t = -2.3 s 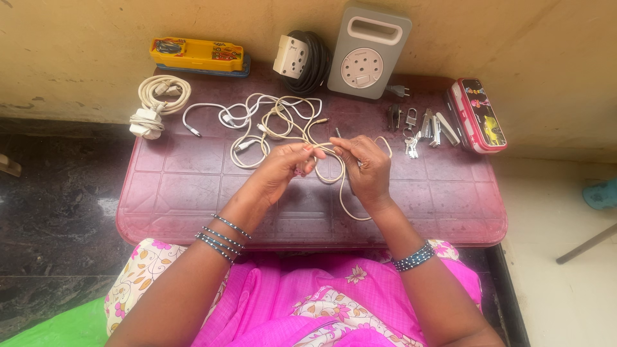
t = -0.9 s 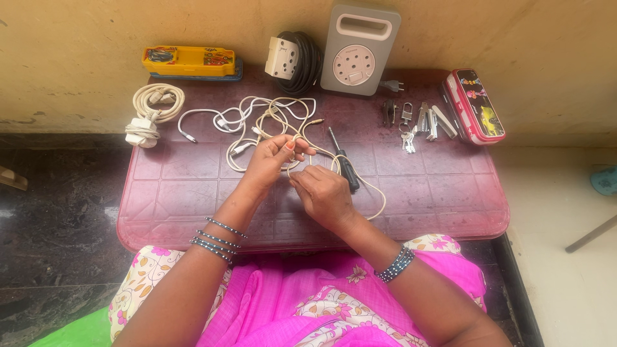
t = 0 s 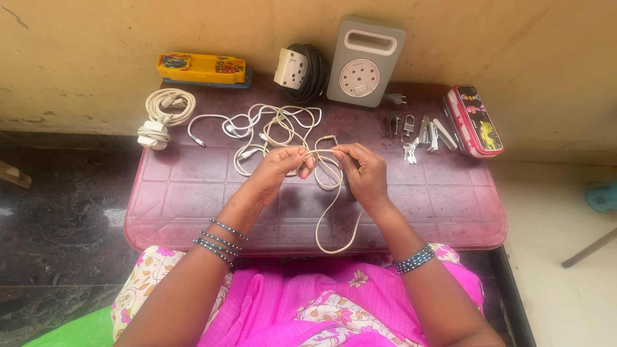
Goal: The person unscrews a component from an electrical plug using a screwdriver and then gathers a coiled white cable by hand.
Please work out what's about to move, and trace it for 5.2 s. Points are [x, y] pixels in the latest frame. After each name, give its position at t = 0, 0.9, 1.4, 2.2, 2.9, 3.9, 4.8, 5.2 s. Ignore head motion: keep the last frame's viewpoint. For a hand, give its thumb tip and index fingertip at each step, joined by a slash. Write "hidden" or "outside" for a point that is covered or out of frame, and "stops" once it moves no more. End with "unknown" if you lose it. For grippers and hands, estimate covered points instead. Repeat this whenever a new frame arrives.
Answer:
cream charging cable: [320, 166] [297, 157] [293, 158] [319, 164] [308, 149] [307, 162] [307, 164] [287, 152]
left hand: [306, 154]/[310, 168] [285, 136]/[295, 142] [290, 138]/[298, 144] [311, 156]/[316, 167] [283, 143]/[286, 155] [286, 142]/[292, 158] [297, 148]/[300, 168] [269, 131]/[280, 142]
right hand: [334, 153]/[333, 149] [297, 181]/[296, 162] [294, 181]/[295, 176] [320, 156]/[325, 156] [356, 133]/[352, 137] [319, 155]/[312, 156] [322, 150]/[323, 157] [296, 173]/[296, 158]

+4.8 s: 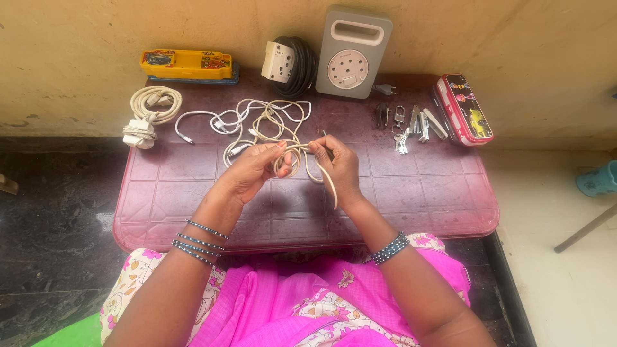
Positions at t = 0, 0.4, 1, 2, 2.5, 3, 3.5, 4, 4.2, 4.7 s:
cream charging cable: [295, 158] [274, 147] [275, 155] [311, 162] [294, 154] [287, 153] [288, 153] [282, 157] [281, 155] [289, 158]
left hand: [284, 142]/[288, 163] [256, 126]/[267, 137] [267, 129]/[277, 136] [298, 158]/[298, 173] [281, 144]/[285, 159] [281, 142]/[286, 161] [273, 140]/[278, 162] [270, 140]/[276, 159] [267, 138]/[277, 149] [288, 147]/[294, 153]
right hand: [310, 143]/[311, 150] [284, 168]/[283, 152] [277, 178]/[280, 173] [316, 145]/[322, 141] [313, 146]/[317, 146] [317, 142]/[322, 145] [309, 149]/[313, 151] [298, 164]/[302, 165] [283, 178]/[285, 176] [287, 183]/[288, 180]

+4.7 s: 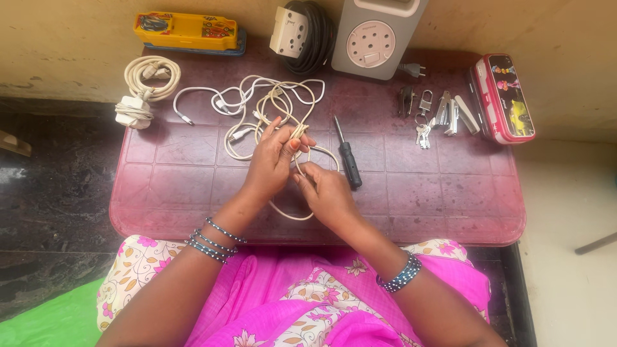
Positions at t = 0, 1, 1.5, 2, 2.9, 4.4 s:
cream charging cable: [299, 149] [318, 165] [314, 164] [307, 160] [329, 163] [321, 165]
left hand: [298, 138]/[305, 143] [314, 166]/[315, 180] [307, 162]/[308, 179] [298, 148]/[306, 164] [326, 160]/[327, 170] [314, 168]/[321, 183]
right hand: [296, 176]/[297, 172] [331, 158]/[334, 160] [327, 160]/[330, 158] [315, 166]/[314, 172] [335, 172]/[335, 172] [342, 141]/[345, 144]

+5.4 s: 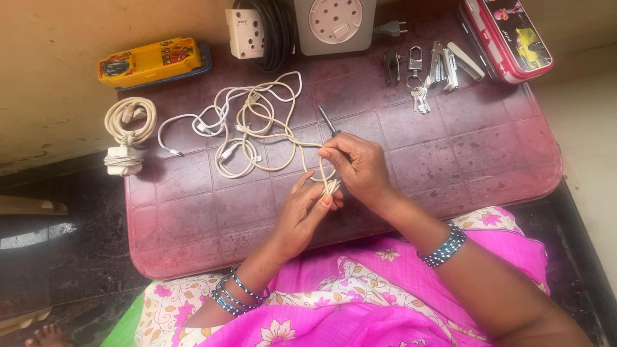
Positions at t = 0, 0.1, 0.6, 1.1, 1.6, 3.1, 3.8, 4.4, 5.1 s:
cream charging cable: [330, 185] [326, 185] [315, 180] [322, 191] [293, 167] [277, 158] [279, 164] [286, 166] [279, 175]
left hand: [328, 195]/[338, 197] [328, 197]/[335, 197] [322, 199]/[327, 187] [332, 201]/[337, 197] [282, 178]/[299, 176] [264, 151]/[274, 157] [265, 161]/[276, 165] [273, 170]/[287, 162] [274, 162]/[267, 169]
right hand: [321, 151]/[325, 151] [316, 150]/[320, 151] [323, 142]/[325, 145] [310, 161]/[315, 159] [313, 148]/[313, 156] [299, 175]/[288, 151] [287, 177]/[284, 165] [296, 169]/[294, 156] [293, 176]/[289, 162]

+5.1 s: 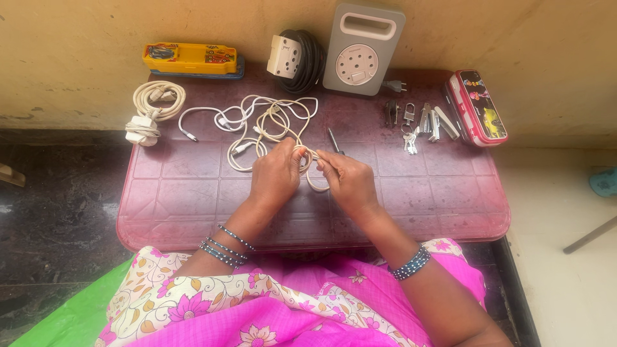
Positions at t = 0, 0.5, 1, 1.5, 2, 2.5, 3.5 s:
left hand: [304, 148]/[293, 155] [302, 146]/[292, 158] [303, 149]/[298, 164] [309, 151]/[304, 162] [307, 151]/[298, 162] [308, 154]/[298, 162] [304, 152]/[303, 163]
right hand: [318, 162]/[317, 151] [308, 174]/[308, 163] [305, 174]/[314, 170] [310, 167]/[320, 154] [306, 166]/[316, 148] [316, 160]/[321, 162] [315, 163]/[315, 160]

